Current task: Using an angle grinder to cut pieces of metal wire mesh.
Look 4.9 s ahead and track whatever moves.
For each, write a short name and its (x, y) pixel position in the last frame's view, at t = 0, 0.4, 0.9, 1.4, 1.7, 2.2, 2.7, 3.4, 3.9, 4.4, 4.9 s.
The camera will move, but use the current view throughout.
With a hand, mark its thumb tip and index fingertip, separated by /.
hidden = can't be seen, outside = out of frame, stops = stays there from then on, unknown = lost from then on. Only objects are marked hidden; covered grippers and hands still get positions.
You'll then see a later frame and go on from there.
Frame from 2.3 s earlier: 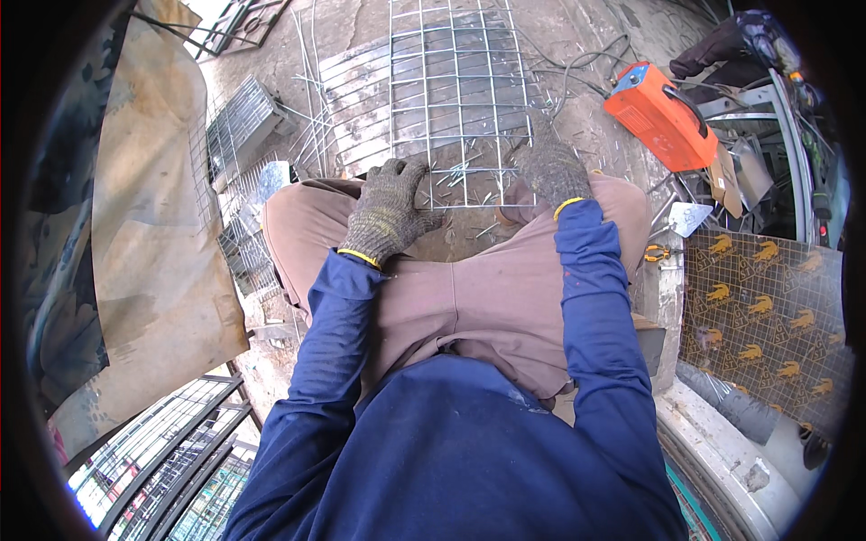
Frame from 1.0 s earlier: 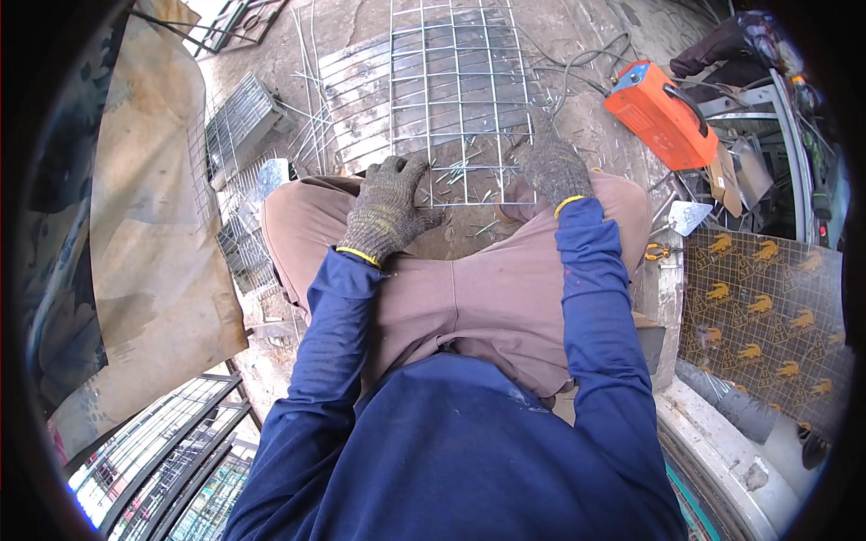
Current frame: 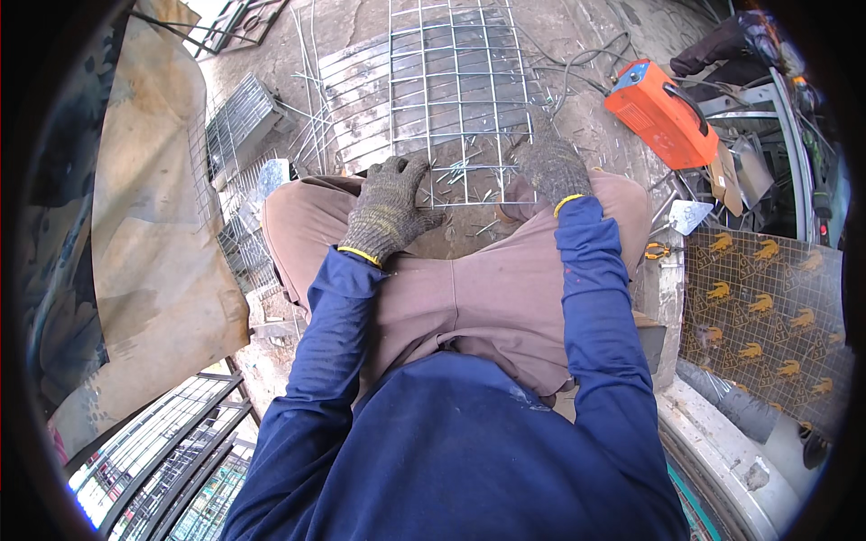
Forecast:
welded wire mesh panel: (460, 92) (460, 92) (461, 93) (461, 93) (461, 91) (461, 91) (463, 90) (463, 89) (462, 88) (458, 84) (483, 83)
right hand: (520, 154)/(527, 107) (521, 154)/(534, 111) (523, 151)/(530, 109) (521, 153)/(533, 110) (522, 155)/(541, 108) (518, 148)/(536, 107) (527, 153)/(537, 106) (528, 153)/(539, 106) (528, 151)/(537, 106) (528, 147)/(539, 105) (534, 138)/(534, 120)

